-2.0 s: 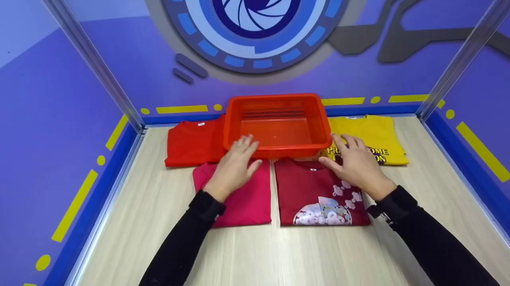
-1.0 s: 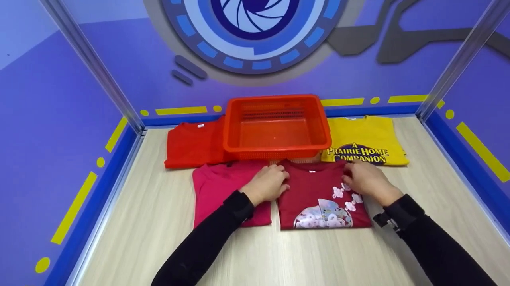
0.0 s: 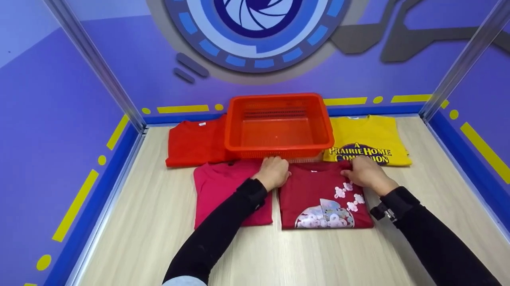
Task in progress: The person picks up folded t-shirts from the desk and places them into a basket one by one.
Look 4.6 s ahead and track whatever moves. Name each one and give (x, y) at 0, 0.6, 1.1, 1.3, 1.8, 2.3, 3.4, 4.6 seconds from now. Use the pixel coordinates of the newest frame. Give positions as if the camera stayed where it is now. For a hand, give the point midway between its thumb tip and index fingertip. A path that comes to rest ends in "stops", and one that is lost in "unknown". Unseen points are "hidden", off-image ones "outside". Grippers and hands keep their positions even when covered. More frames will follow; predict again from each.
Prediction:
dark red printed t-shirt: (324, 196) (325, 195) (323, 183) (321, 168) (305, 161) (288, 151) (276, 130) (276, 132)
left hand: (289, 176) (291, 168) (289, 163) (286, 156) (268, 148) (252, 138) (244, 108) (249, 126)
right hand: (348, 178) (346, 171) (356, 163) (358, 154) (343, 148) (331, 134) (312, 108) (305, 126)

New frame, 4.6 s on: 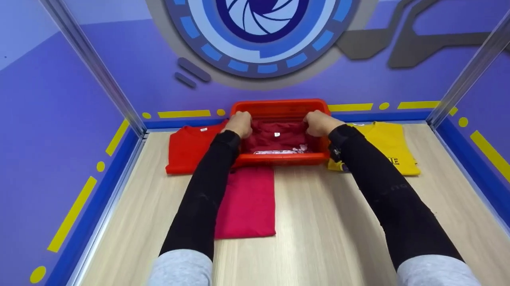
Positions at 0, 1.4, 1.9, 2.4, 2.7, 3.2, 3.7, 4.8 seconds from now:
pink t-shirt: (243, 203) (243, 203) (243, 203) (243, 203) (238, 203) (236, 203) (269, 205) (293, 207)
left hand: (252, 132) (264, 150) (268, 149) (266, 158) (232, 187) (219, 199) (251, 202) (263, 181)
right hand: (309, 133) (305, 149) (307, 153) (288, 161) (268, 193) (260, 200) (292, 201) (322, 181)

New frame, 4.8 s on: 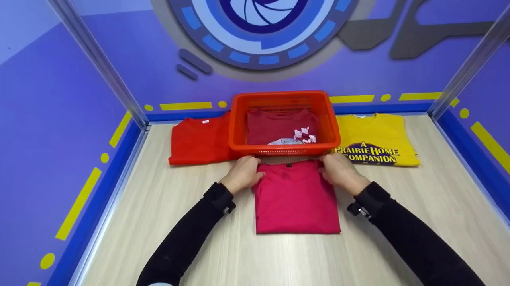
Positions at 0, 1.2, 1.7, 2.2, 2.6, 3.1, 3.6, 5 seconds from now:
pink t-shirt: (295, 197) (291, 177) (290, 150) (285, 133) (284, 135) (284, 136) (283, 130) (281, 128)
left hand: (265, 172) (260, 162) (254, 138) (253, 113) (254, 117) (255, 123) (255, 122) (268, 121)
right hand: (323, 172) (327, 155) (333, 131) (320, 107) (315, 115) (309, 124) (309, 121) (302, 127)

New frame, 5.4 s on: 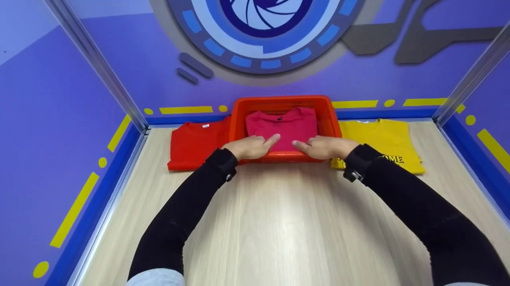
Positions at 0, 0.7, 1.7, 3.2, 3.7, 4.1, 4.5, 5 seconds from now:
bright red t-shirt: (199, 145) (199, 145) (204, 146) (209, 194) (211, 197) (216, 204) (250, 209) (301, 203)
left hand: (278, 145) (289, 166) (215, 150) (216, 212) (202, 196) (205, 203) (234, 197) (279, 199)
right hand: (301, 152) (291, 164) (321, 189) (291, 197) (238, 185) (244, 200) (275, 207) (323, 202)

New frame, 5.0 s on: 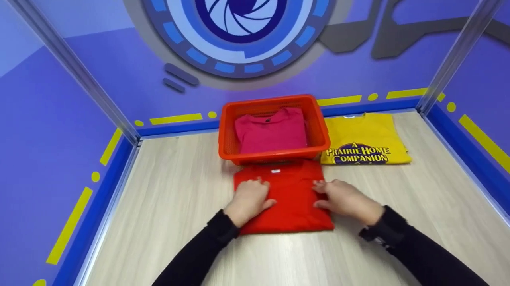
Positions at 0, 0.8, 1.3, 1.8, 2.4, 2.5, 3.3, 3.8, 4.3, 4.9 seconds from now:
bright red t-shirt: (283, 198) (287, 198) (287, 197) (288, 199) (284, 194) (283, 189) (272, 147) (273, 136) stops
left hand: (272, 198) (254, 175) (255, 175) (256, 175) (251, 175) (250, 171) (235, 130) (241, 119) (244, 123) (247, 127)
right hand: (314, 198) (320, 172) (317, 173) (315, 167) (320, 164) (320, 161) (317, 116) (307, 107) (303, 115) (302, 120)

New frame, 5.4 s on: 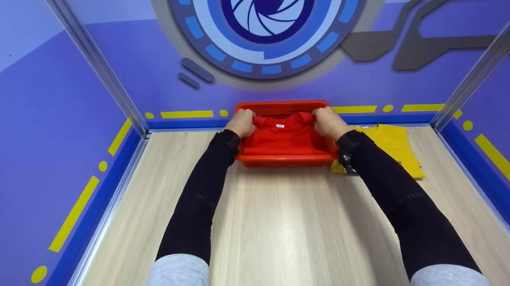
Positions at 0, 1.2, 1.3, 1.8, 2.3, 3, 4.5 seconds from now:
yellow printed t-shirt: (389, 146) (389, 146) (389, 146) (389, 146) (389, 146) (377, 152) (372, 192)
left hand: (258, 126) (263, 129) (265, 137) (275, 149) (278, 154) (275, 202) (357, 204)
right hand: (316, 124) (314, 122) (310, 133) (308, 148) (304, 159) (357, 163) (372, 202)

